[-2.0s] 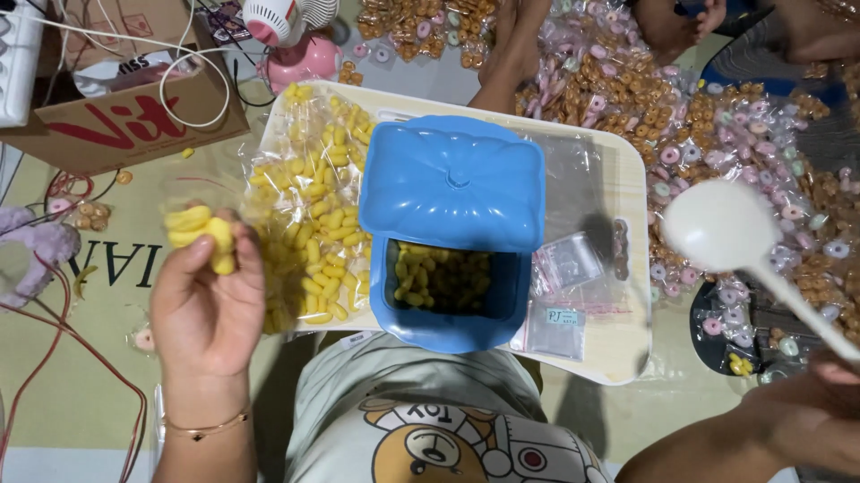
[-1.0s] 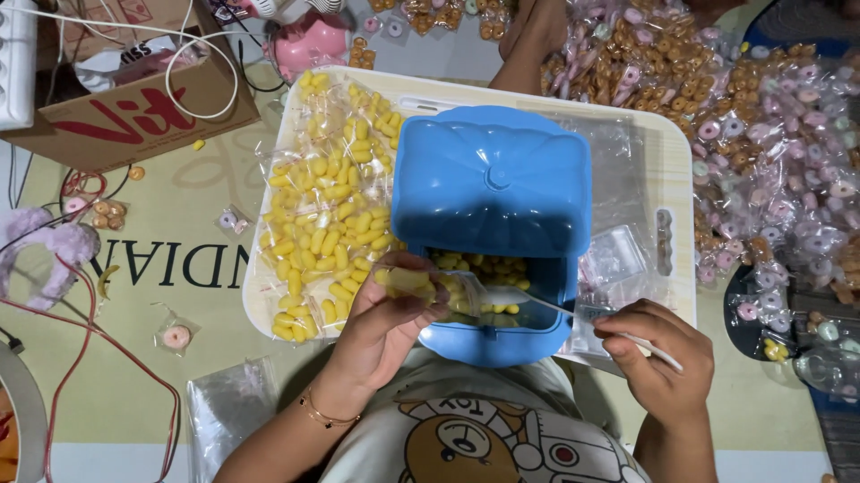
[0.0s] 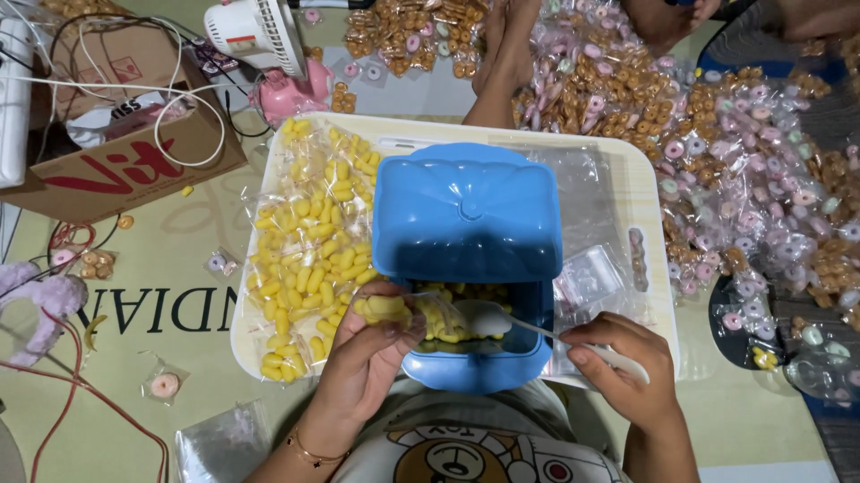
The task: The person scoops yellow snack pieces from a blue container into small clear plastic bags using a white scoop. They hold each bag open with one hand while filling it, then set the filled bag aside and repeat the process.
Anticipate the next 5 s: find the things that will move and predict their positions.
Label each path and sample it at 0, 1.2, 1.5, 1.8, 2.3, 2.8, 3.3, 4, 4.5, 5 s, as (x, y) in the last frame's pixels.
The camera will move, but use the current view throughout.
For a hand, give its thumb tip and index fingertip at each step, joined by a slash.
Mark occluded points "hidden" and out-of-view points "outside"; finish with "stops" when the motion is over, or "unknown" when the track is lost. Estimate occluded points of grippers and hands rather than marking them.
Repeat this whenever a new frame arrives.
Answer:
white plastic spoon: (535, 329) (547, 303) (540, 300) (571, 301) (578, 281) (583, 316) (615, 338) (523, 304) stops
small clear bag of yellow snacks: (406, 310) (408, 296) (400, 290) (401, 289) (431, 294) (429, 304) (406, 300) (448, 301) (488, 352) (486, 366)
yellow snack piece: hidden hidden (459, 334) (478, 331) (476, 281) (451, 312) (411, 310) (460, 310) hidden hidden
left hand: (398, 326)/(393, 296) (405, 320)/(398, 280) (401, 309)/(391, 267) (393, 293)/(394, 265) (427, 304)/(430, 271) (430, 318)/(426, 275) (397, 313)/(390, 280) (444, 317)/(433, 284) (478, 387)/(483, 304) (447, 369)/(453, 354)
right hand: (572, 346)/(566, 340) (596, 292)/(580, 305) (615, 272)/(596, 287) (664, 268)/(649, 285) (757, 341)/(710, 333) (773, 420)/(718, 390) (778, 419)/(746, 400) (602, 376)/(615, 335) (530, 361)/(539, 358) (524, 369)/(523, 365)

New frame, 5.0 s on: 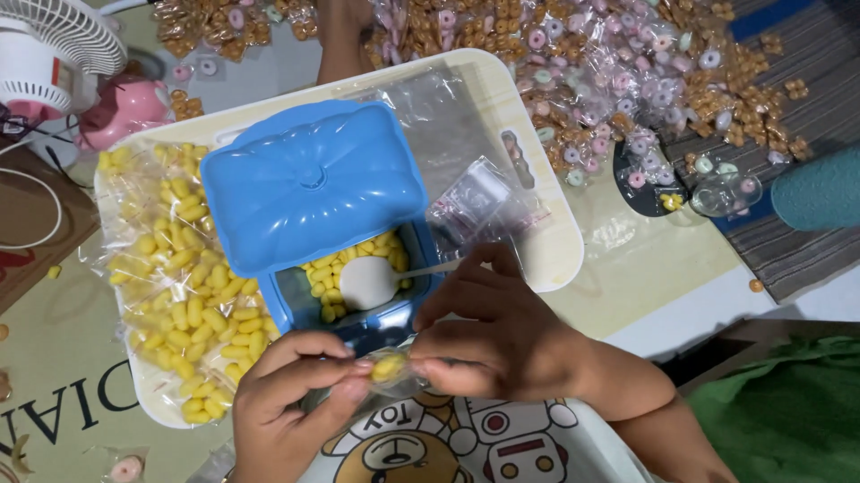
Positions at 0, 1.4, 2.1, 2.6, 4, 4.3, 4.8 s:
small clear bag of yellow snacks: (388, 368) (163, 267) (147, 261) stops
small clear plastic bag: hidden hidden hidden (528, 211) (568, 196) (609, 181) (378, 354)
left hand: (363, 379)/(364, 361) (192, 274)/(178, 273) (161, 310)/(137, 298) (179, 312)/(162, 298) (198, 306)/(183, 292) (193, 312)/(182, 300) (353, 371)/(403, 354)
right hand: (419, 359)/(421, 353) (617, 218)/(617, 216) (537, 212)/(553, 182) (556, 201)/(552, 199) (590, 187)/(587, 190) (617, 187)/(621, 190) (411, 351)/(411, 372)

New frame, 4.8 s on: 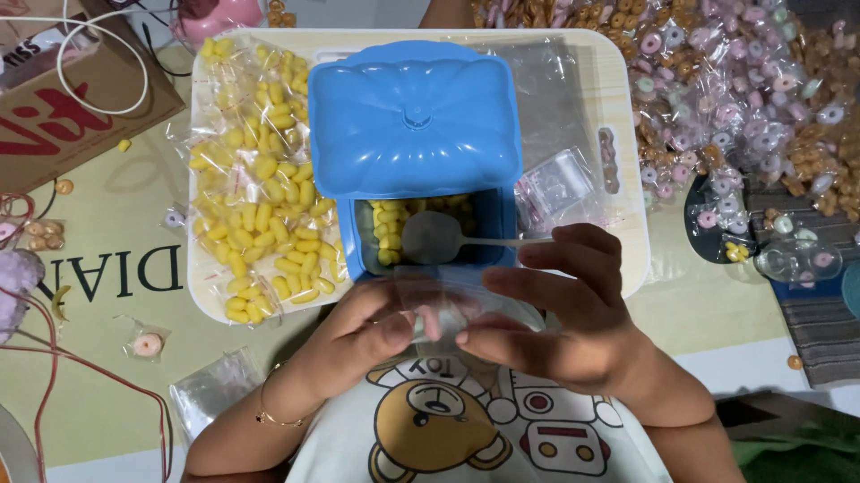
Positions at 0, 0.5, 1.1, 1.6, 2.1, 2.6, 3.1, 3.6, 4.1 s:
white plastic spoon: (486, 241) (486, 241) (486, 241) (486, 241) (486, 241) (486, 241) (486, 241) (486, 241) (511, 245)
small clear plastic bag: (437, 311) (460, 316) (457, 290) (455, 292) (431, 269) (437, 268) (483, 329) (352, 264) (334, 244)
left hand: (416, 320)/(456, 319) (453, 333)/(442, 325) (432, 299)/(448, 281) (440, 304)/(450, 283) (413, 292)/(415, 284) (413, 290)/(398, 272) (384, 289)/(416, 243) (335, 267)/(315, 284) (295, 252)/(312, 242)
right hand: (468, 318)/(467, 338) (491, 347)/(487, 316) (485, 296)/(494, 287) (488, 299)/(492, 288) (458, 300)/(463, 264) (462, 282)/(470, 267) (501, 316)/(502, 323) (663, 260)/(737, 226) (560, 275)/(551, 265)

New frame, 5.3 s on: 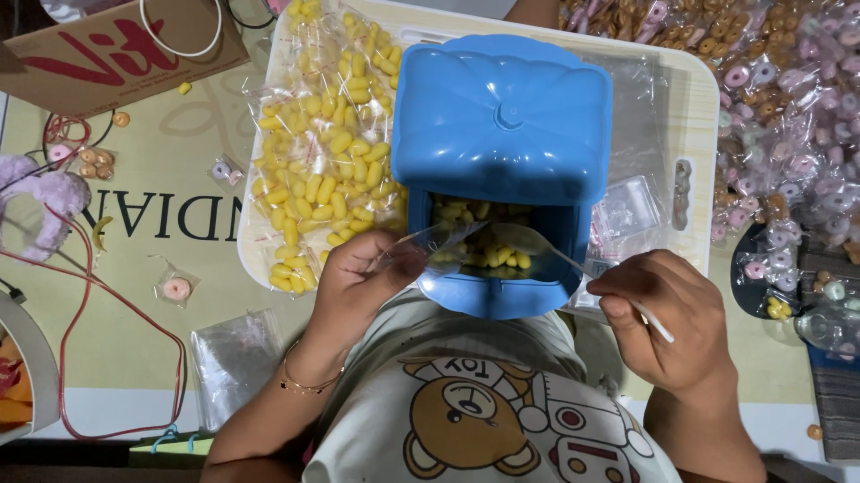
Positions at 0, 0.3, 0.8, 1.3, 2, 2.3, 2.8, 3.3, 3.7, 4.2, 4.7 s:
white plastic spoon: (575, 266) (567, 257) (559, 238) (564, 233) (582, 235) (573, 243) (673, 230) (663, 241) (657, 257) (634, 283) (611, 289)
small clear plastic bag: (433, 244) (430, 246) (437, 243) (427, 248) (400, 225) (413, 231) (457, 220) (496, 223) (502, 227) stops
yellow snack piece: hidden hidden hidden hidden (491, 254) (481, 267) (545, 223) (521, 195) (513, 223) (506, 227) (496, 223)
left hand: (420, 263)/(418, 258) (421, 263)/(414, 262) (424, 262)/(420, 261) (421, 267)/(419, 264) (393, 244)/(393, 253) (398, 244)/(402, 247) (440, 237)/(445, 221) (472, 219)/(497, 194) (482, 233)/(498, 195) (485, 237)/(499, 197) (476, 233)/(493, 209)
right hand: (615, 298)/(599, 290) (623, 279)/(598, 277) (618, 243)/(589, 248) (648, 217)/(625, 228) (684, 233)/(659, 236) (669, 225)/(645, 237) outside/(822, 245) (843, 388)/(781, 330) (845, 391)/(786, 344) (762, 420)/(725, 367) (731, 454)/(706, 402)

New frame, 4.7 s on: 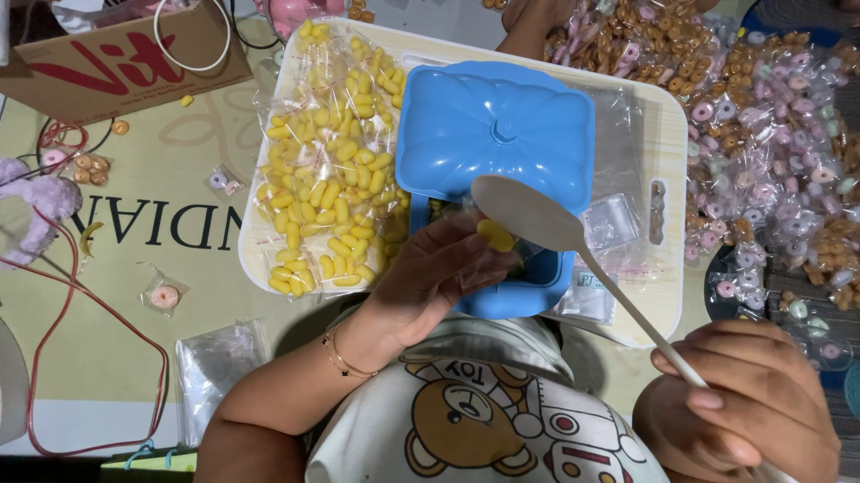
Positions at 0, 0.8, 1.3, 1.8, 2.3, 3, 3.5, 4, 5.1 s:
white plastic spoon: (609, 284) (649, 288) (639, 301) (649, 283) (666, 283) (580, 272) (681, 324) (652, 338) (674, 318)
small clear plastic bag: (494, 241) (490, 249) (484, 253) (492, 246) (485, 242) (381, 217) (189, 156) (119, 194) (229, 146)
yellow snack piece: (494, 235) (489, 249) (476, 260) (488, 252) (449, 253) (357, 230) (190, 185) (119, 215) (248, 180)
left hand: (476, 243)/(491, 222) (481, 258)/(497, 226) (495, 272)/(510, 230) (488, 271)/(493, 235) (467, 253)/(474, 242) (346, 229)/(357, 210) (171, 179)/(175, 168) (109, 202)/(111, 207) (232, 174)/(234, 165)
right hand: (717, 446)/(692, 402) (856, 408)/(803, 386) (838, 411)/(753, 376) (850, 384)/(778, 353) (853, 394)/(789, 357) (618, 290)/(603, 294) (750, 397)/(731, 366) (777, 342)/(719, 346) (820, 355)/(788, 361)

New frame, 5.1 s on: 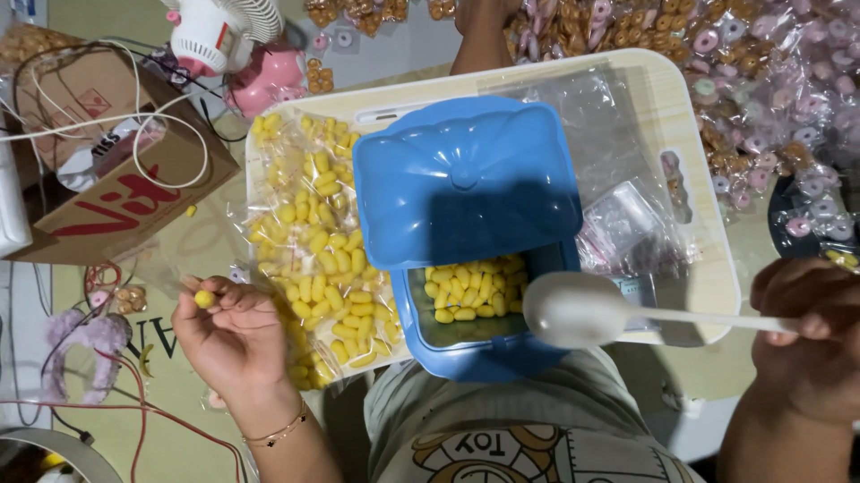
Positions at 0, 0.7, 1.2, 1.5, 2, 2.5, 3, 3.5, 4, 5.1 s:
white plastic spoon: (658, 314) (538, 300) (550, 294) (566, 295) (538, 291) (525, 290) (513, 275) (504, 279) (594, 265) (556, 320)
small clear plastic bag: (177, 275) (206, 254) (260, 232) (240, 251) (200, 245) (294, 265) (304, 267) (297, 287) (381, 291) (379, 313)
yellow snack piece: (204, 298) (228, 281) (277, 260) (256, 279) (217, 272) (299, 298) (302, 299) (299, 317) (372, 325) (353, 336)
left hand: (187, 298)/(188, 289) (210, 273)/(218, 272) (263, 251)/(264, 245) (240, 267)/(243, 260) (206, 270)/(211, 263) (278, 281)/(291, 268) (283, 293)/(296, 280) (280, 311)/(293, 293) (359, 327)/(369, 311) (374, 342)/(360, 321)
right hand: (828, 327)/(798, 338) (596, 286)/(584, 310) (598, 281)/(593, 302) (629, 285)/(618, 298) (583, 296)/(581, 309) (557, 245)/(554, 276) (579, 241)/(567, 263) (568, 228)/(560, 254) (734, 201)/(715, 234) (646, 334)/(626, 333)

